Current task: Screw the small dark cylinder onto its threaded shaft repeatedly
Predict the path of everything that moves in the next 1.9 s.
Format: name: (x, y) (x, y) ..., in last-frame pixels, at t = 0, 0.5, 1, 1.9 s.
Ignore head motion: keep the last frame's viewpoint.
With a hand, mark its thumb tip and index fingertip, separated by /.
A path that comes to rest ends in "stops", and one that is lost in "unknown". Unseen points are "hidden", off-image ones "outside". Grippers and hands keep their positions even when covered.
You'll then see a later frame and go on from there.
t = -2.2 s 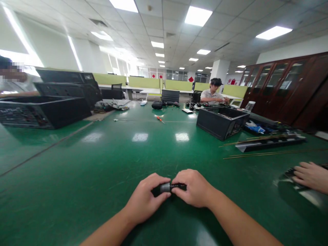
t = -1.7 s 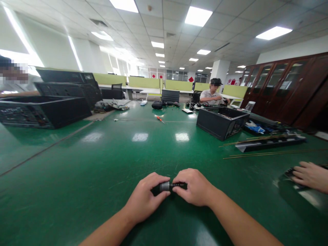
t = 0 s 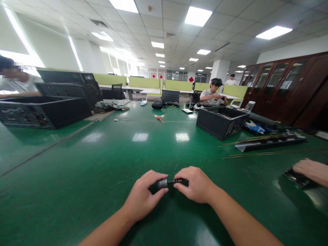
right hand: (176, 186)/(174, 183) (178, 184)/(176, 181) (178, 182)/(177, 180) (180, 181)/(179, 179)

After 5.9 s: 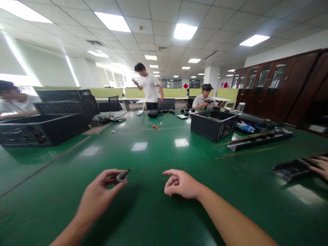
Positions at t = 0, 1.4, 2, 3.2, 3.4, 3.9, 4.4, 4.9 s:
right hand: (166, 196)/(162, 176) (168, 188)/(166, 185) (168, 187)/(166, 186) (168, 186)/(167, 186) (168, 186)/(167, 186) stops

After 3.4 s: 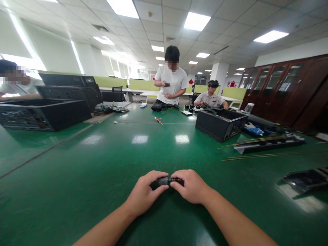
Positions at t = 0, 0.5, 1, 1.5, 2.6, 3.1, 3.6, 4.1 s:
small dark cylinder: (179, 181) (179, 180) (179, 180) (181, 180) (182, 180) (183, 179) (184, 178) (184, 177)
right hand: (171, 184)/(170, 183) (172, 184)/(170, 184) (173, 184)/(172, 185) (174, 184)/(172, 183) (175, 183)/(175, 184) (176, 182)/(176, 183) (177, 181)/(177, 181) (178, 180)/(178, 181)

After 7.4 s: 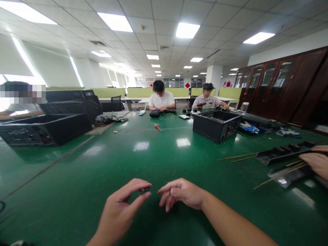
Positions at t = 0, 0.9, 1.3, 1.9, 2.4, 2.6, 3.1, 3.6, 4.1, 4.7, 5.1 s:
black and silver shaft assembly: hidden hidden hidden (102, 182) (152, 188) (153, 189) (155, 185) (158, 188) stops
right hand: (170, 192)/(158, 196) (167, 192)/(162, 192) (168, 194)/(163, 192) (185, 176)/(177, 175) (174, 189)/(171, 172) (172, 193)/(165, 175) (169, 195)/(163, 179) (165, 193)/(162, 186) (164, 193)/(161, 189) stops

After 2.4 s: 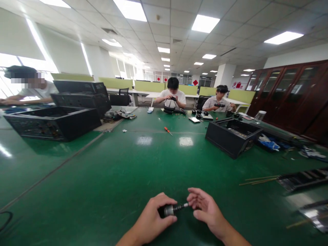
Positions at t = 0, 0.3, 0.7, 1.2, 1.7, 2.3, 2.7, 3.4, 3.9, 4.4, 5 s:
left hand: (174, 220)/(178, 206) (172, 221)/(178, 201) (175, 214)/(177, 203) (176, 217)/(179, 207) (176, 216)/(178, 207) (175, 216)/(178, 208) (174, 215)/(178, 207) (175, 213)/(178, 205) stops
right hand: (194, 215)/(189, 191) (191, 218)/(183, 194) (187, 220)/(181, 200) (183, 217)/(179, 208) (181, 216)/(178, 211) (181, 216)/(178, 212) (181, 215)/(178, 212) (182, 214)/(179, 211) (182, 214)/(181, 210) stops

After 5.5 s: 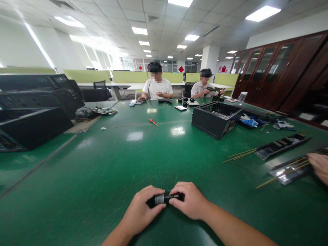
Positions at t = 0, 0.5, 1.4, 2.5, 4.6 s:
left hand: (163, 203)/(166, 195) (162, 202)/(164, 194) (162, 200)/(163, 192) (161, 201)/(163, 192) (154, 210)/(152, 188)
right hand: (171, 201)/(169, 199) (172, 200)/(170, 199) (174, 198)/(173, 196) (177, 197)/(176, 195) (179, 201)/(174, 200)

